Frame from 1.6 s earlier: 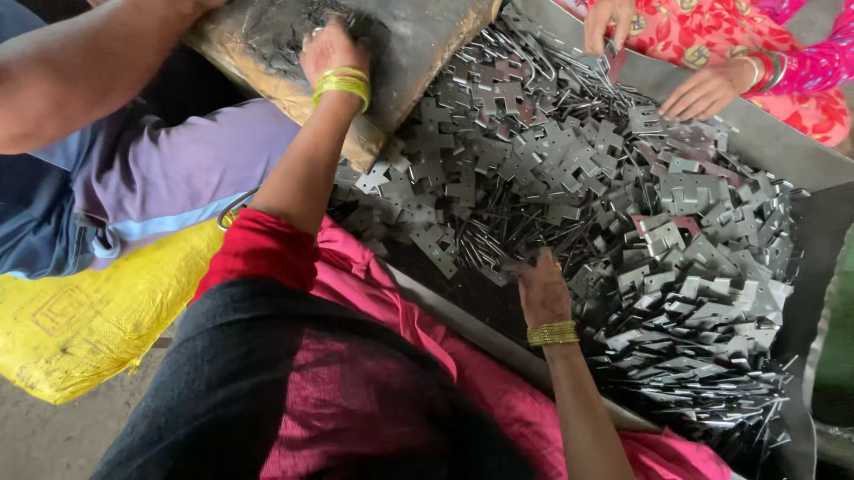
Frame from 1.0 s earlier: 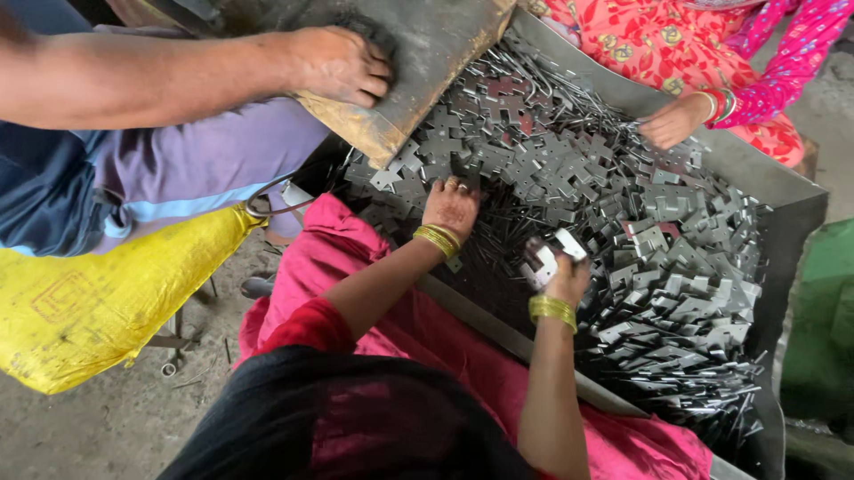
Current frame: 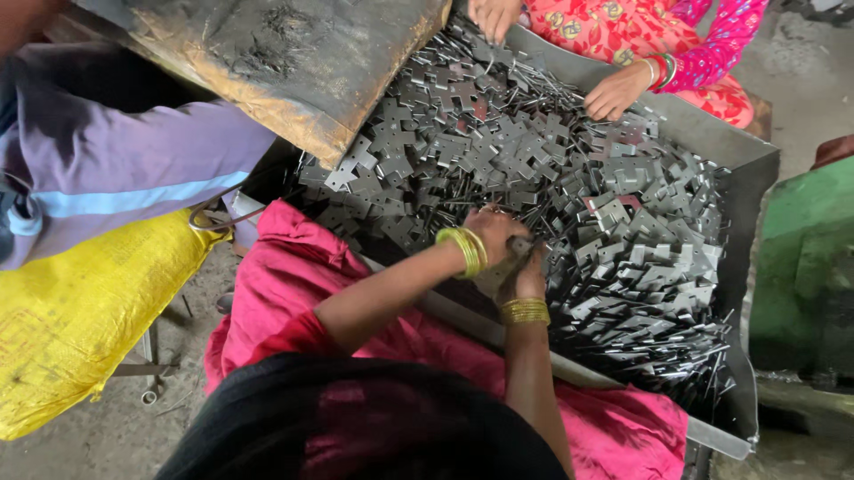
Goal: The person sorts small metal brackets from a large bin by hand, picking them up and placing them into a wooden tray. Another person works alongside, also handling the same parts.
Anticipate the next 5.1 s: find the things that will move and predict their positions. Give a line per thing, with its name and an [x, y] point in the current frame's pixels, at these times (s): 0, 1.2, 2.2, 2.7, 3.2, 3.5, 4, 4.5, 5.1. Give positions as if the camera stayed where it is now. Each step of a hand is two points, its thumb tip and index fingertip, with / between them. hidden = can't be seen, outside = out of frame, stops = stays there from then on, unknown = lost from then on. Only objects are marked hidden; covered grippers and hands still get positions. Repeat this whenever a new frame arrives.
steel hinge bracket: [504, 267] [310, 44] stops
steel hinge bracket: hidden [471, 235] [540, 291] [491, 268] [466, 249] [358, 40] [309, 48] stops
steel hinge bracket: hidden hidden hidden hidden hidden hidden [503, 242] [498, 252] [547, 269]
left hand: [507, 251]/[525, 226] [451, 241]/[438, 203] [530, 206]/[532, 187] [463, 247]/[458, 230] [441, 261]/[443, 233] [357, 76]/[337, 48] [408, 155]/[395, 140] [450, 276]/[438, 248] [517, 211]/[520, 191]
right hand: [540, 244]/[513, 235] [496, 230]/[505, 225] [546, 284]/[538, 285] [512, 257]/[494, 259] [602, 223]/[614, 220] [599, 242]/[591, 226] [504, 271]/[509, 266] [505, 250]/[499, 237] [543, 284]/[552, 267]

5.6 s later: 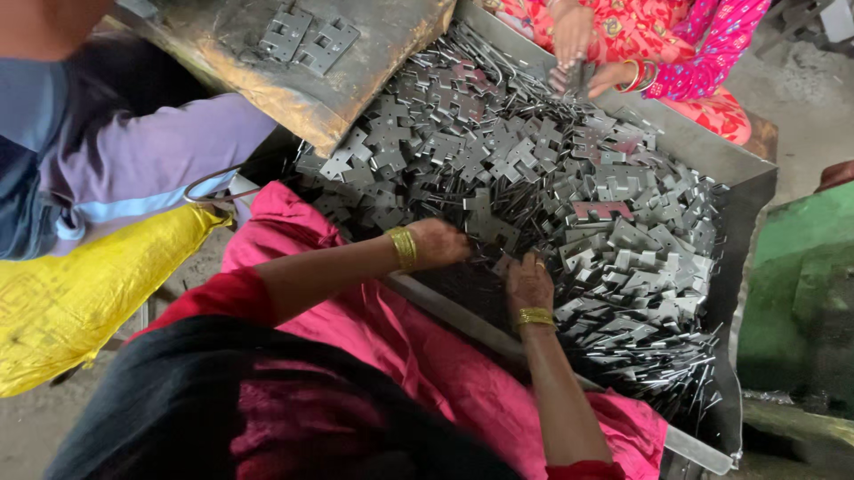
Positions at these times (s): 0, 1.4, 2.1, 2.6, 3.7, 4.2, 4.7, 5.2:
steel hinge bracket: [511, 265] [444, 259] [316, 34] [320, 36] [320, 36] hidden hidden hidden
steel hinge bracket: hidden hidden [533, 272] [455, 266] [464, 240] [479, 264] [447, 220] [328, 47]
left hand: [453, 248]/[457, 245] [453, 264]/[444, 242] [355, 68]/[337, 42] [442, 272]/[435, 248] [449, 232]/[448, 223] [467, 271]/[465, 248] [441, 231]/[433, 209] [336, 74]/[306, 45]
right hand: [513, 268]/[516, 267] [495, 235]/[475, 241] [518, 275]/[529, 268] [477, 256]/[462, 246] [525, 254]/[524, 253] [526, 247]/[518, 261] [560, 274]/[595, 272] [491, 218]/[503, 228]

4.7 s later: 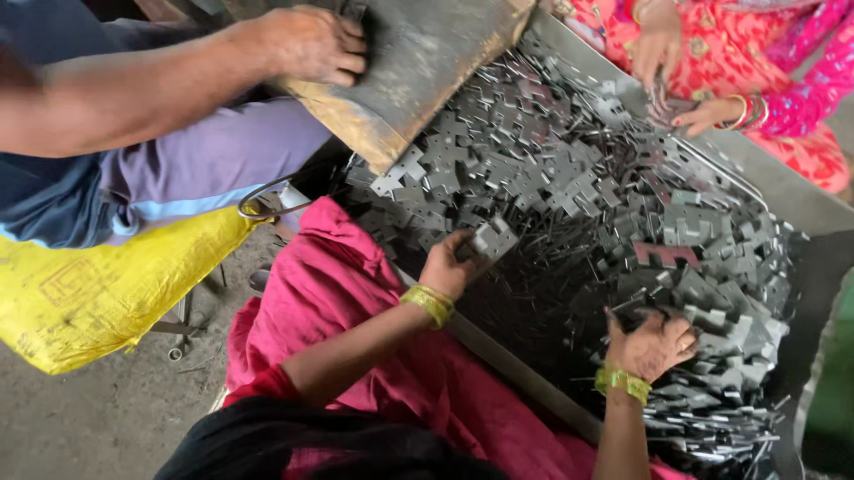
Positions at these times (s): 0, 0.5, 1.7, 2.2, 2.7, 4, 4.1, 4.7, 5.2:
steel hinge bracket: [491, 241] [390, 53] [387, 28] hidden hidden hidden hidden hidden hidden
steel hinge bracket: hidden [553, 238] [517, 268] [489, 257] [473, 234] [396, 51] hidden hidden hidden
steel hinge bracket: hidden hidden hidden hidden [605, 269] [544, 282] [538, 290] [496, 267] [416, 78]
left hand: [484, 253]/[478, 228] [395, 82]/[368, 50] [491, 276]/[480, 244] [474, 267]/[474, 241] [460, 250]/[461, 225] [525, 290]/[531, 270] [523, 319]/[529, 301] [482, 273]/[484, 256] [401, 107]/[389, 82]
right hand: [604, 310]/[644, 313] [535, 240]/[546, 252] [516, 266]/[515, 262] [575, 296]/[562, 270] [591, 246]/[588, 249] [549, 283]/[539, 273] [550, 288]/[535, 276] [623, 285]/[626, 283] [547, 285]/[545, 271]

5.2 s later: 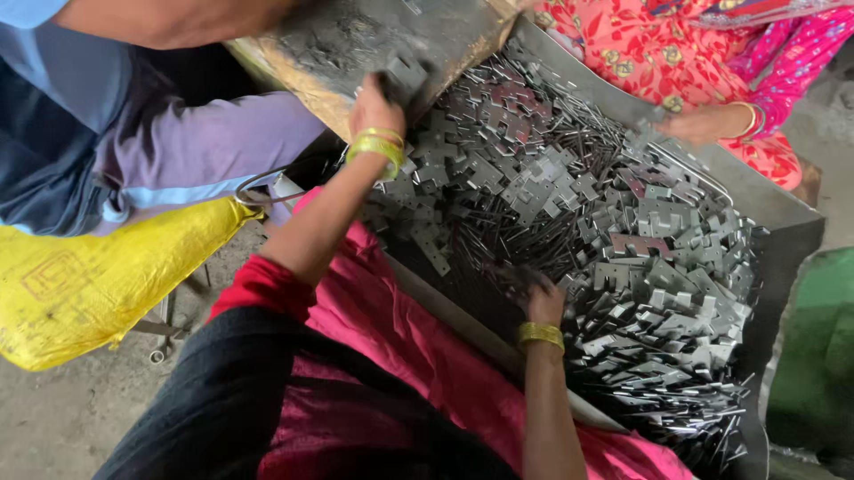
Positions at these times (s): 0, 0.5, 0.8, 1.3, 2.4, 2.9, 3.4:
steel hinge bracket: [404, 77] [372, 64] [372, 64] [372, 64] hidden hidden hidden
steel hinge bracket: [515, 281] [577, 304] [547, 250] [592, 291] [507, 282] [456, 222] [379, 80]
left hand: [390, 106]/[377, 81] [466, 217]/[469, 206] [462, 207]/[467, 204] [489, 191]/[496, 172] [488, 292]/[499, 270] [444, 222]/[446, 211] [422, 121]/[418, 89]
right hand: [530, 279]/[529, 266] [599, 302]/[591, 291] [536, 254]/[545, 249] [582, 282]/[590, 281] [523, 278]/[517, 276] [583, 292]/[587, 288] [512, 290]/[523, 283]

